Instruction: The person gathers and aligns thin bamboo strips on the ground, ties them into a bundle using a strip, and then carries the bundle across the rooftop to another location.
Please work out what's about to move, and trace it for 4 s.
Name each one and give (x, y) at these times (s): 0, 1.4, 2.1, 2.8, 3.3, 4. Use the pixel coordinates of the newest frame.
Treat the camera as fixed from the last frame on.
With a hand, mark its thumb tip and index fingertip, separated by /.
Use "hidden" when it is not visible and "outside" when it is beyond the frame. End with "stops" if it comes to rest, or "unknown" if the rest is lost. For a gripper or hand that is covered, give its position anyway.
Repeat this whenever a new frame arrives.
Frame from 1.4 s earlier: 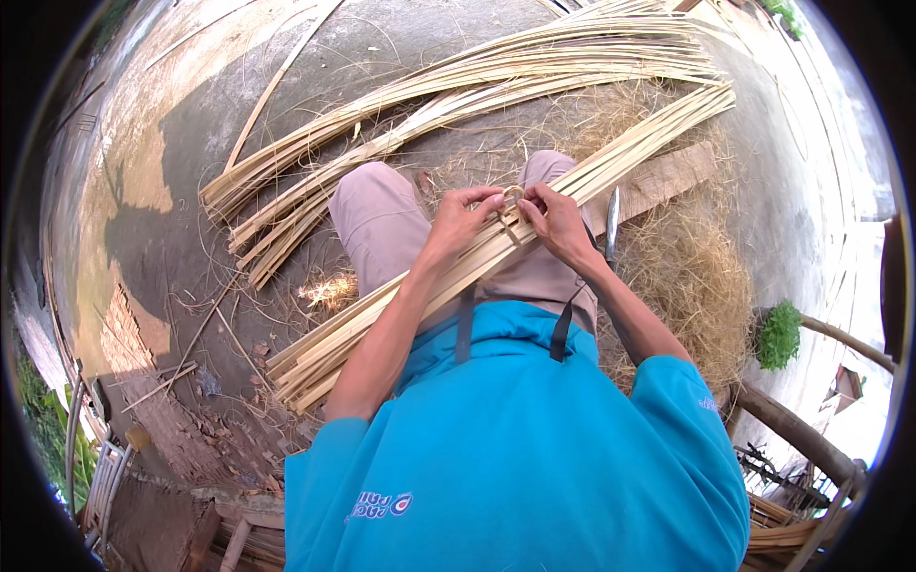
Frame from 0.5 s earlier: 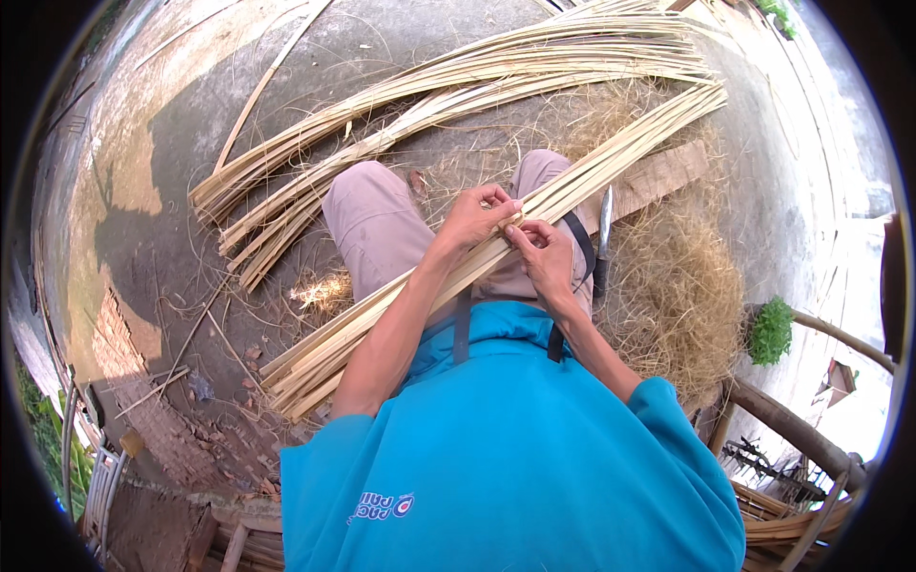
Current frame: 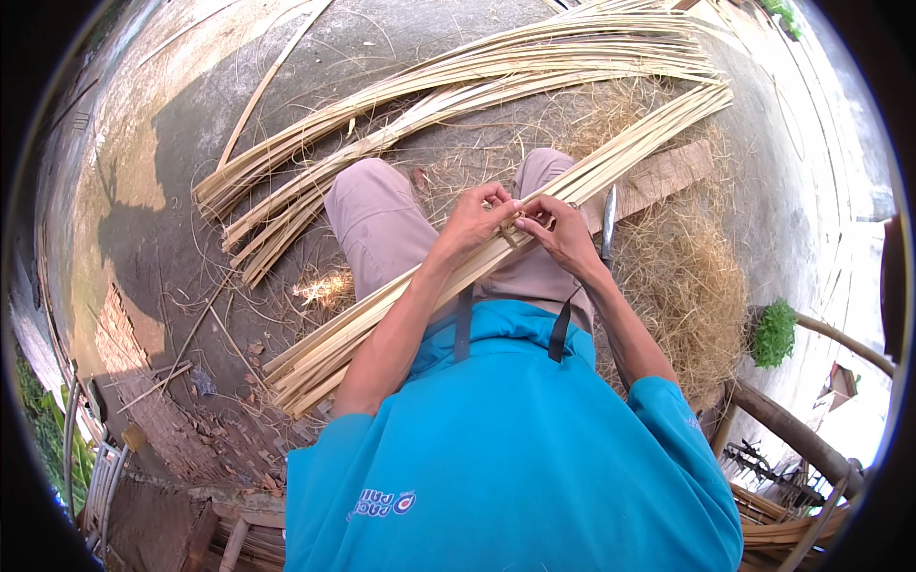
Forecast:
bundle of bamboo strips: (541, 203) (533, 212) (538, 221) (543, 221) (545, 217) (518, 253)
left hand: (518, 204)/(509, 208) (495, 221)/(504, 211) (515, 224)/(527, 220) (526, 218)/(536, 229) (527, 214)/(536, 228) (530, 225)/(542, 232)
right hand: (518, 224)/(526, 213) (514, 234)/(522, 234) (512, 248)/(530, 246) (531, 242)/(538, 249) (527, 255)/(537, 236) (531, 261)/(532, 255)

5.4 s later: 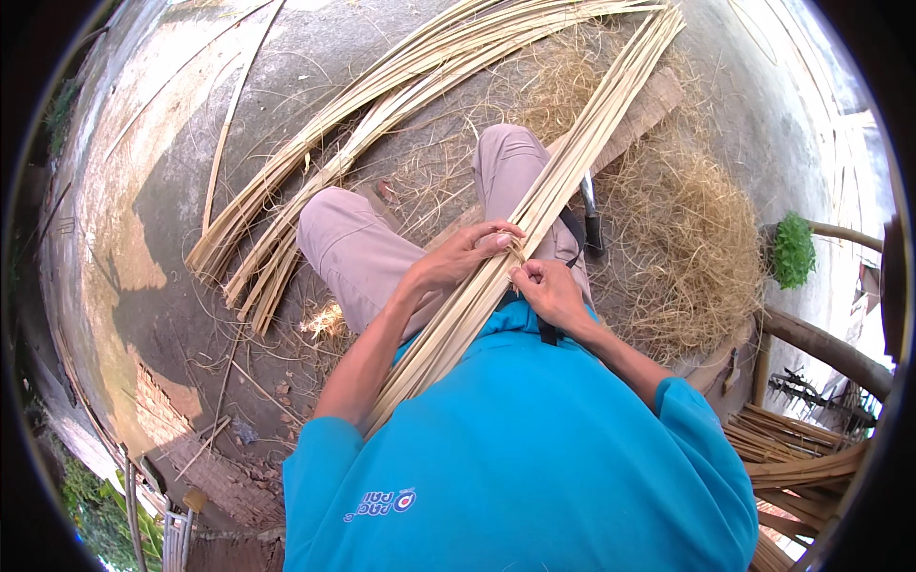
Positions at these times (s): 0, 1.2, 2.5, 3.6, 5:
bundle of bamboo strips: (530, 222) (545, 183) (522, 159) (515, 147) (490, 206)
black-handled knife: (591, 214) (602, 179) (668, 218) stops
left hand: (511, 236)/(522, 244) (495, 288)/(464, 257) (443, 206)/(434, 200) (527, 146)/(485, 125) (326, 325)/(318, 333)
right hand: (515, 275)/(521, 289) (613, 169)/(590, 181) (492, 178)/(468, 173) (465, 190)/(449, 183) (612, 135)/(567, 113)

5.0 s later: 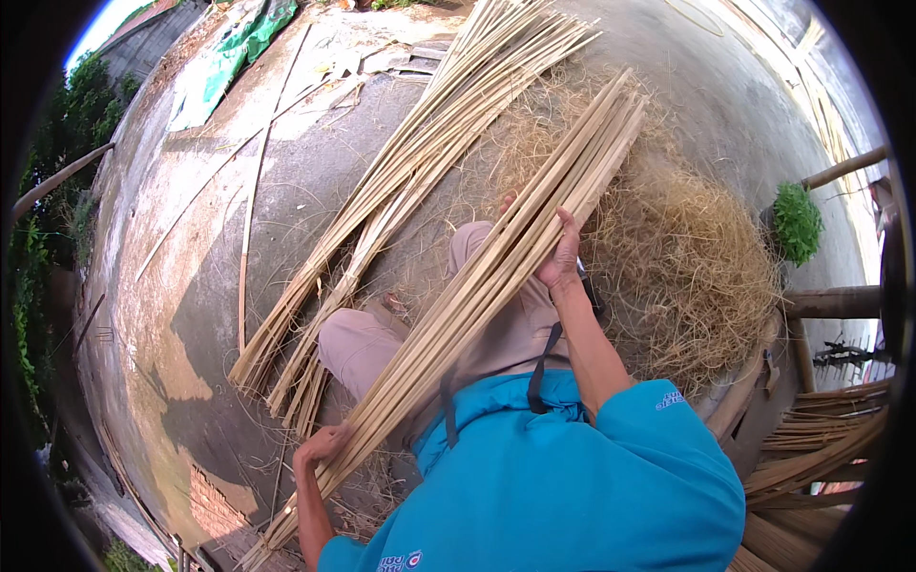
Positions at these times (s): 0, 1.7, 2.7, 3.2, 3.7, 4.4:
bundle of bamboo strips: (472, 303) (516, 289) (511, 294) stops
left hand: (356, 426)/(352, 434) (464, 343)/(463, 342) (477, 354)/(472, 343) (474, 345)/(469, 340) (464, 336)/(462, 342) (465, 337)/(465, 342)
right hand: (562, 203)/(520, 196) (655, 60)/(658, 60) (648, 64)/(663, 95) (669, 57)/(654, 72) (665, 64)/(678, 106) (678, 77)/(663, 99)

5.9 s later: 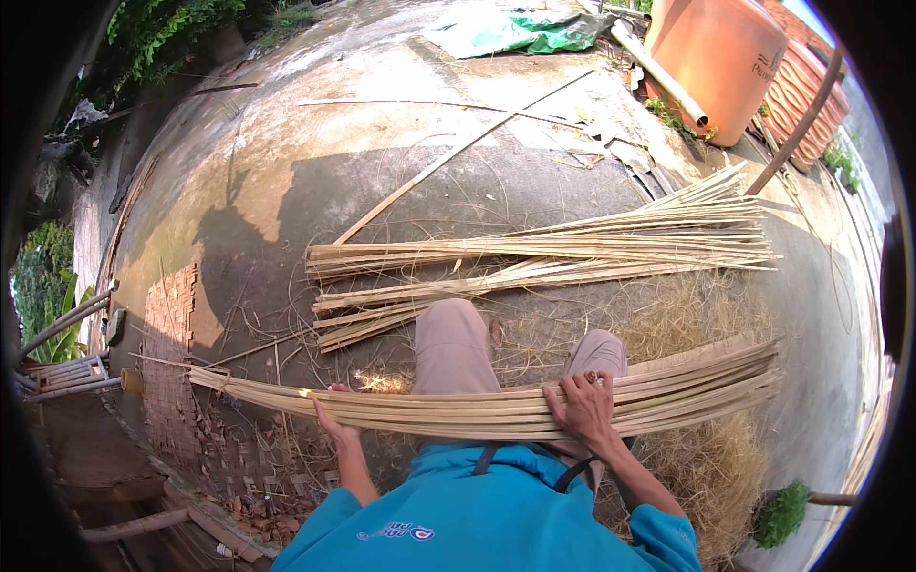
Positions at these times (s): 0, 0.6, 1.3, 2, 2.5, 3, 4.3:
bundle of bamboo strips: (494, 415) (543, 311) (609, 332) (641, 415) (680, 527) (784, 484) (640, 248)
left hand: (312, 399)/(329, 389) (340, 329)/(353, 309) (434, 349)/(454, 339) (393, 427)/(435, 435) (380, 466)/(398, 484) (579, 553)/(548, 509) (555, 262)/(525, 254)
right hand: (551, 390)/(567, 388) (511, 394)/(510, 384) (566, 322)/(552, 323) (583, 414)/(555, 419) (670, 511)/(632, 506) (823, 445)/(785, 447) (599, 452)/(609, 451)

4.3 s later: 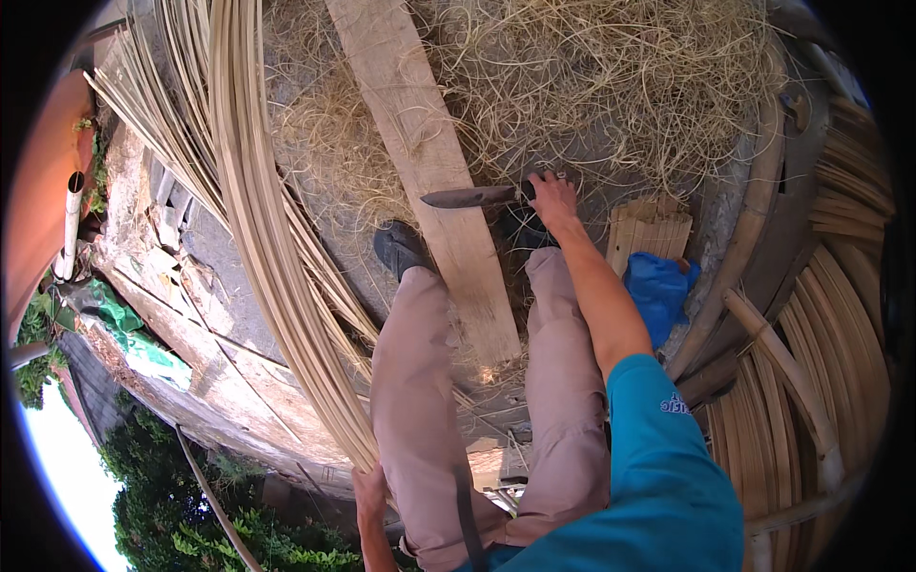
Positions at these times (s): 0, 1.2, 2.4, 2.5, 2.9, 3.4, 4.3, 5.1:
bundle of bamboo strips: (268, 257) (229, 227) (269, 279) (253, 216) outside hidden hidden hidden
black-handled knife: (494, 194) (796, 178) (796, 133) (796, 133) (796, 133) hidden hidden hidden
left hand: (380, 454)/(380, 452) (353, 509)/(368, 515) outside/(471, 571) outside/(479, 570) (494, 479)/(436, 461) unknown
right hand: (536, 201)/(535, 182) (767, 175)/(766, 187) (711, 268)/(689, 268) (737, 230)/(701, 229) unknown

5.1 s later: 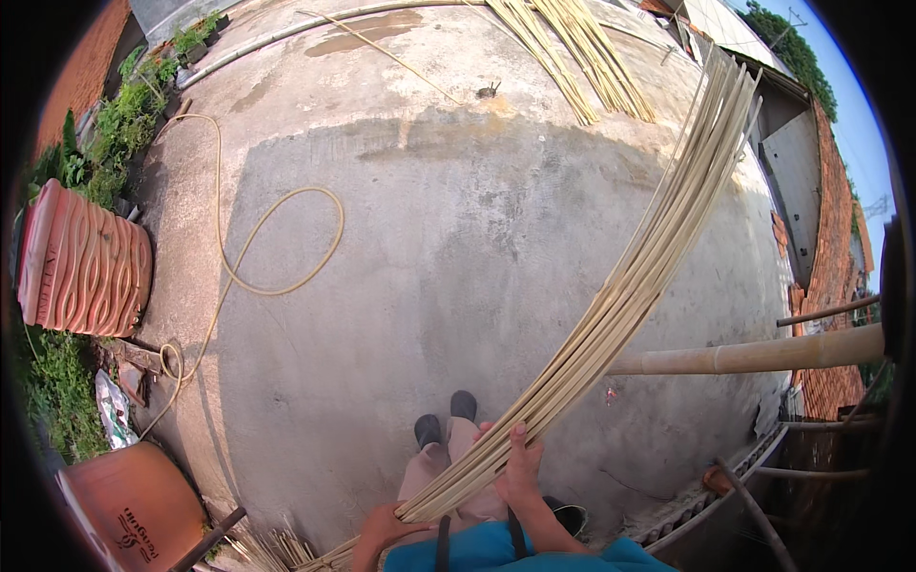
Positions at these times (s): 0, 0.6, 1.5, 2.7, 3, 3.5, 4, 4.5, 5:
bundle of bamboo strips: (594, 343) (624, 99) outside (544, 9) outside outside (489, 9) stops
left hand: (435, 526)/(420, 510) (532, 195)/(511, 189) outside (540, 18)/(544, 27) outside (466, 27)/(462, 37) (475, 46)/(468, 56) (469, 42)/(469, 46) (465, 32)/(465, 38)
right hand: (520, 424)/(504, 421) (659, 49)/(628, 51) (615, 176)/(629, 184) (665, 161)/(672, 162) (595, 49)/(612, 57) (498, 21)/(511, 30) (504, 40)/(518, 49) (519, 55)/(524, 62) (514, 56)/(515, 63)

